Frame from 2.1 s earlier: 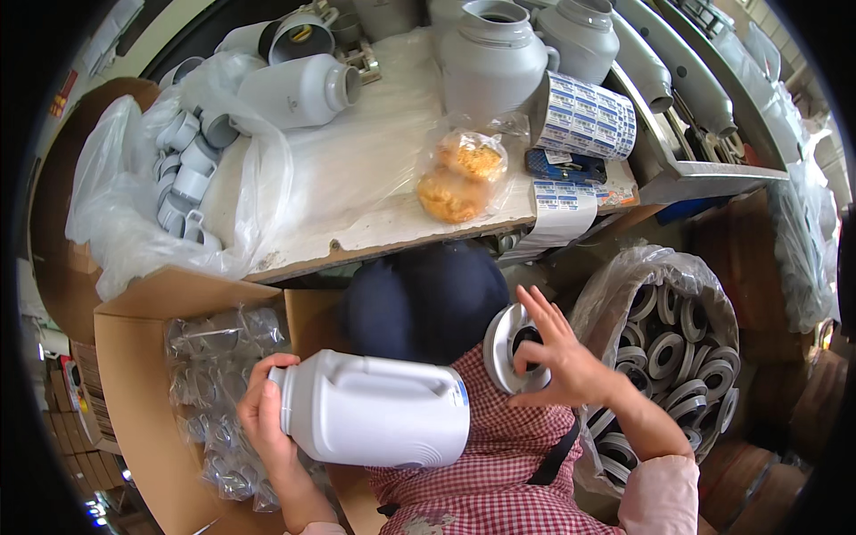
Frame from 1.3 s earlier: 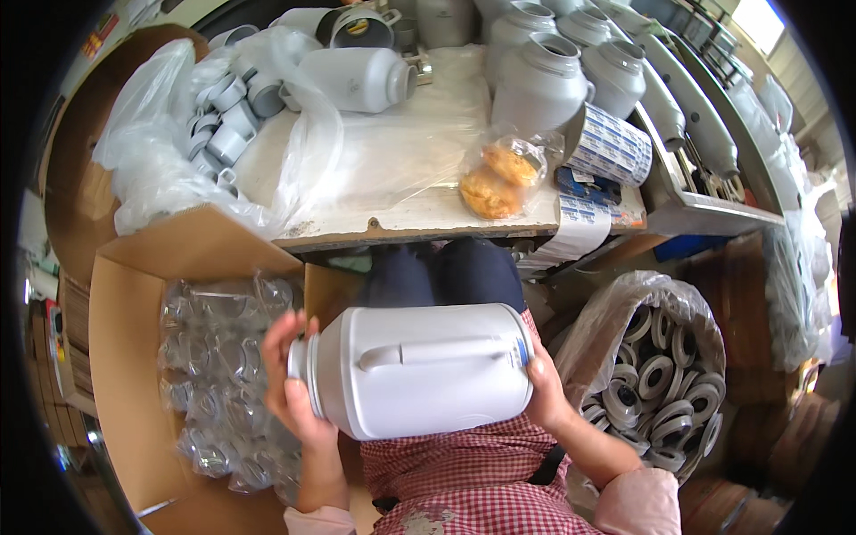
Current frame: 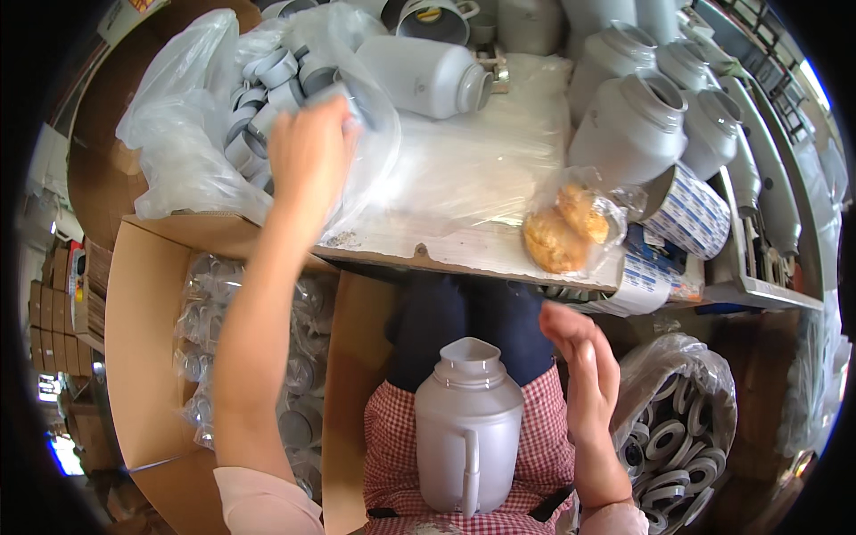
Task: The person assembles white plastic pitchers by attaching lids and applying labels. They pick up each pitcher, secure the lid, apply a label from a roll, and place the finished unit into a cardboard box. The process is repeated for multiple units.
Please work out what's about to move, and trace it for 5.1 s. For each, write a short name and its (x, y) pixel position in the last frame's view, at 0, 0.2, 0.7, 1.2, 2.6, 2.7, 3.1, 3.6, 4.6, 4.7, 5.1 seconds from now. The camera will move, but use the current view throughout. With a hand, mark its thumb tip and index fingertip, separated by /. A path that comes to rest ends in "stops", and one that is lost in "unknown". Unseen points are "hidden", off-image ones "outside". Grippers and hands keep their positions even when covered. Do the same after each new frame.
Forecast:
white plastic pitcher: (468, 428) (468, 428) (468, 428) (470, 445) (465, 442) (465, 442) (465, 442) (465, 442) (465, 442) (472, 449) (289, 424)
gray-topped cup lid: (341, 107) (530, 319) (470, 337) (476, 349) (461, 355) (461, 355) (461, 355) (461, 355) (461, 355) (481, 362) (364, 336)
clear plastic bag: hidden hidden hidden hidden (477, 167) (476, 166) (442, 172) (427, 189) (501, 407) (510, 413) (290, 430)
left hand: (351, 132)/(341, 142) (487, 330)/(471, 330) (415, 349)/(443, 304) (427, 350)/(450, 309) (411, 289)/(419, 304) (409, 258)/(412, 261) (426, 232)/(411, 208) (322, 196)/(339, 194) (420, 506)/(433, 498) (437, 494)/(464, 487) (242, 442)/(238, 419)
right hand: (559, 353)/(546, 311) (530, 357)/(556, 272) (497, 329)/(483, 307) (490, 340)/(491, 320) (423, 190)/(437, 187) (426, 184)/(438, 184) (484, 108)/(474, 121) (514, 150)/(515, 130) (506, 524)/(498, 517) (516, 523)/(509, 517) (559, 443)/(554, 436)

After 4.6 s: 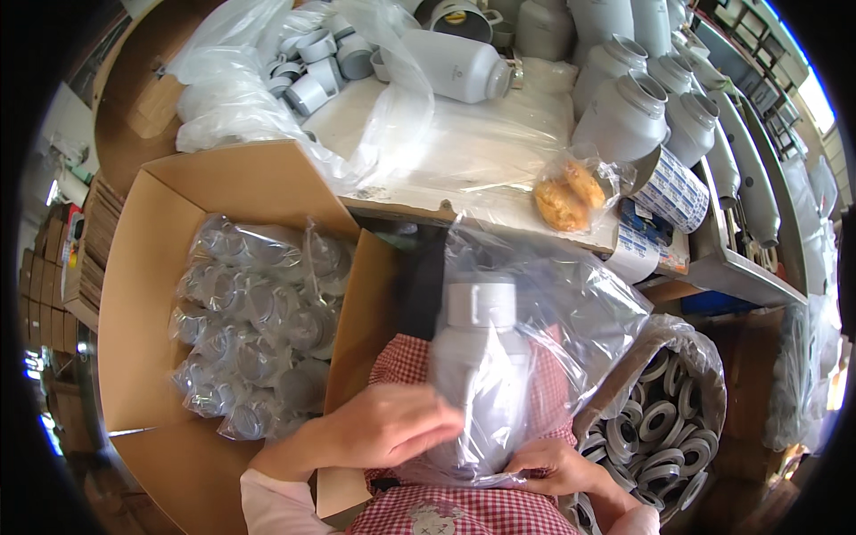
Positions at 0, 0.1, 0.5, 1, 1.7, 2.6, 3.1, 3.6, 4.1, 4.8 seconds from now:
white plastic pitcher: (479, 395) (484, 399) (297, 374) (291, 497) hidden hidden hidden hidden hidden hidden
gray-topped cup lid: (480, 302) (495, 308) (385, 283) hidden hidden hidden hidden hidden hidden hidden
clear plastic bag: (515, 348) (524, 353) (308, 361) (285, 493) hidden hidden hidden hidden hidden hidden
white plastic pitcher: (722, 163) (722, 163) (722, 163) (722, 163) (722, 163) (723, 164) (774, 259) (731, 295) (493, 357) (505, 348)
left hand: (441, 443)/(456, 433) (461, 425)/(490, 413) (251, 378)/(251, 352) (275, 455)/(271, 461) (288, 396)/(285, 397) (321, 296)/(328, 295) (432, 327)/(437, 321) (443, 312)/(462, 298) (458, 281)/(435, 318) (456, 291)/(449, 318)
right hand: (517, 483)/(508, 474) (525, 483)/(519, 476) (563, 404)/(557, 398) (553, 387)/(549, 391) (528, 386)/(533, 399) (725, 196)/(748, 201) (770, 321)/(793, 302) (705, 389)/(722, 372) (643, 271)/(653, 262) (639, 268)/(647, 261)

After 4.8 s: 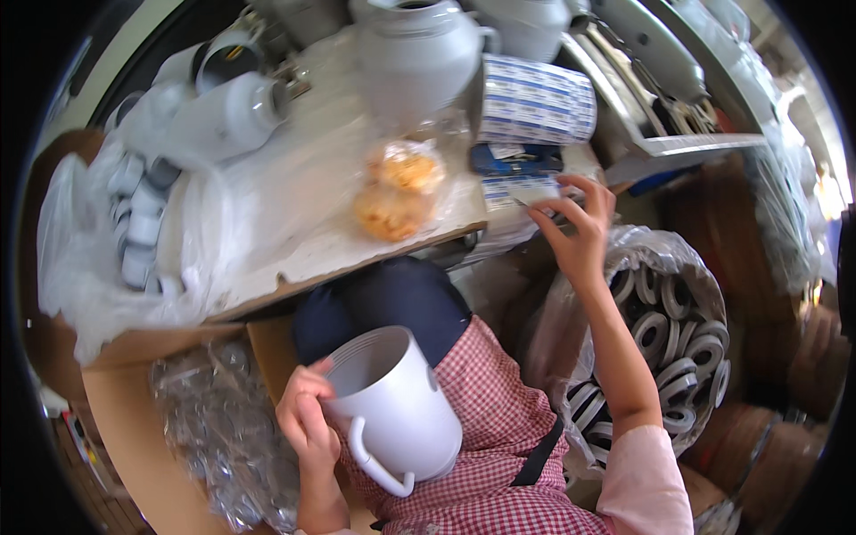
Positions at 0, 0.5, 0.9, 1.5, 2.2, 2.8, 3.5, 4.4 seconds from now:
white plastic pitcher: (395, 408) (373, 461) (366, 472) (376, 459) (411, 450) (414, 434) (357, 412) (363, 432)
blue and white barcode label: (522, 203) (431, 395) (405, 401) (403, 402) (491, 443) (496, 436) (417, 368) (435, 486)
round gray base ring: hidden hidden hidden hidden (632, 322) (551, 353) (454, 409) hidden
left hand: (308, 389)/(329, 402) (375, 418)/(369, 405) (372, 421)/(370, 411) (374, 417)/(369, 410) (305, 444)/(294, 397) (326, 423)/(319, 436) (254, 417)/(280, 394) (209, 229)/(237, 230)
right hand: (537, 215)/(542, 205) (437, 398)/(431, 386) (412, 407)/(411, 398) (403, 391)/(433, 356) (620, 302)/(625, 304) (584, 323)/(573, 310) (466, 465)/(470, 336) (371, 418)/(356, 372)

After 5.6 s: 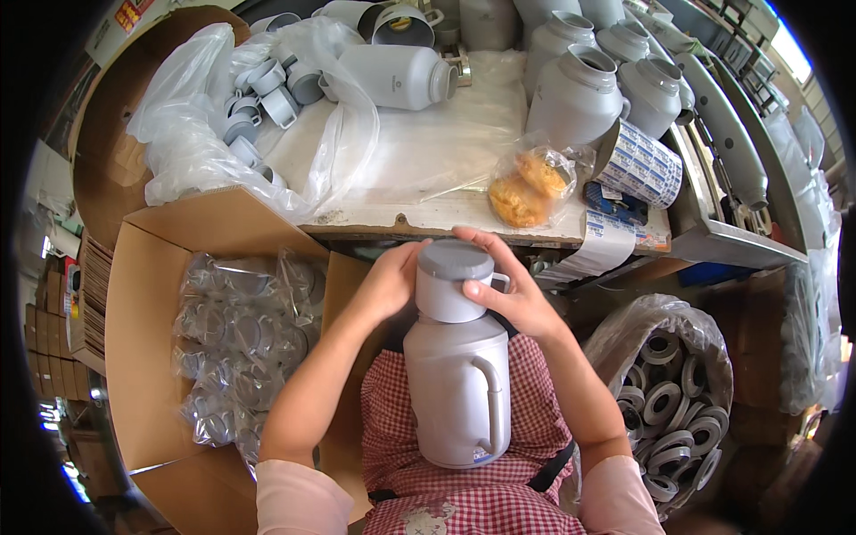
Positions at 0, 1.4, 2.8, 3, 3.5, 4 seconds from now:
white plastic pitcher: (457, 388) (468, 412) stops
gray-topped cup lid: (455, 280) (470, 320) (457, 318) stops
left hand: (428, 240)/(436, 258) (449, 344)/(426, 277) (412, 271)/(421, 283) (388, 232)/(408, 247) (395, 183)/(404, 195) (410, 114)/(426, 116)
right hand: (465, 290)/(461, 234) (488, 300)/(476, 283) (408, 164)/(421, 162) (415, 156)/(426, 158) (455, 111)/(447, 127) (452, 103)/(451, 118)

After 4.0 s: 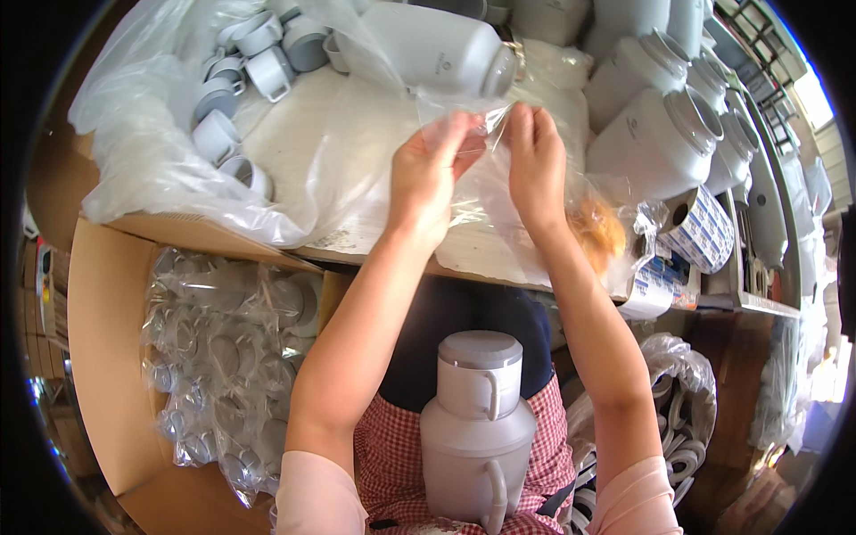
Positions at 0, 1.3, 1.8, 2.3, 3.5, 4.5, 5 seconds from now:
white plastic pitcher: (476, 459) (476, 459) (476, 459) (395, 464) hidden hidden hidden
clear plastic bag: (488, 167) (594, 430) (489, 429) (375, 457) hidden hidden hidden
white plastic pitcher: (775, 226) (775, 226) (775, 226) (775, 226) (775, 226) (776, 224) (810, 351)
left hand: (463, 114)/(478, 118) outside/(430, 532) (420, 495)/(431, 488) outside/(403, 531) (238, 447)/(231, 442) (370, 340)/(380, 320) (411, 411)/(439, 396)
right hand: (516, 108)/(506, 125) (528, 525)/(516, 517) (526, 534)/(528, 533) (571, 464)/(566, 476) (648, 355)/(641, 355) (774, 257)/(796, 253) (774, 404)/(795, 409)

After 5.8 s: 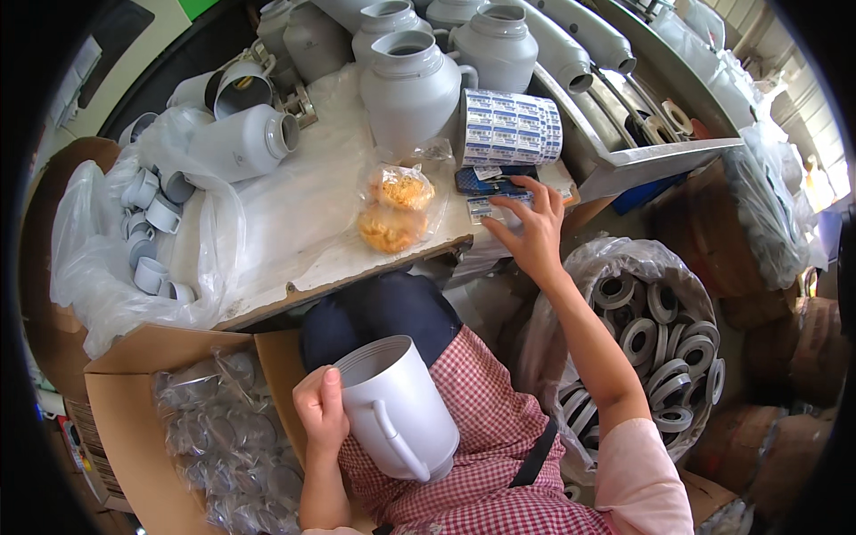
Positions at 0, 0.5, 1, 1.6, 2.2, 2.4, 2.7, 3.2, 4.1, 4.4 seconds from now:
white plastic pitcher: (397, 408) (390, 402) (373, 419) (358, 427) (383, 409) (368, 423) (377, 435) (383, 438) (350, 421) (371, 425)
blue and white barcode label: (481, 210) (484, 224) (395, 389) (383, 385) (429, 414) (445, 424) (462, 433) (464, 435) (426, 382) (413, 389)
round gray base ring: (608, 377) (608, 377) (608, 377) (608, 377) (608, 377) (608, 377) (606, 375) (489, 367) (443, 402) (436, 438)
left hand: (330, 367)/(332, 397) (319, 376)/(329, 392) (364, 395)/(359, 397) (380, 395)/(359, 396) (338, 451)/(316, 392) (281, 484)/(263, 425) (300, 415)/(300, 399) (295, 425)/(302, 437) (253, 417)/(277, 391) (292, 390)/(312, 379)
right hand: (491, 219)/(499, 200) (498, 233)/(499, 223) (404, 381)/(403, 376) (395, 387)/(396, 380) (407, 335)/(401, 350) (458, 370)/(446, 379) (596, 389)/(604, 376) (520, 342)/(510, 317) (437, 476)/(440, 346) (440, 497)/(407, 432)

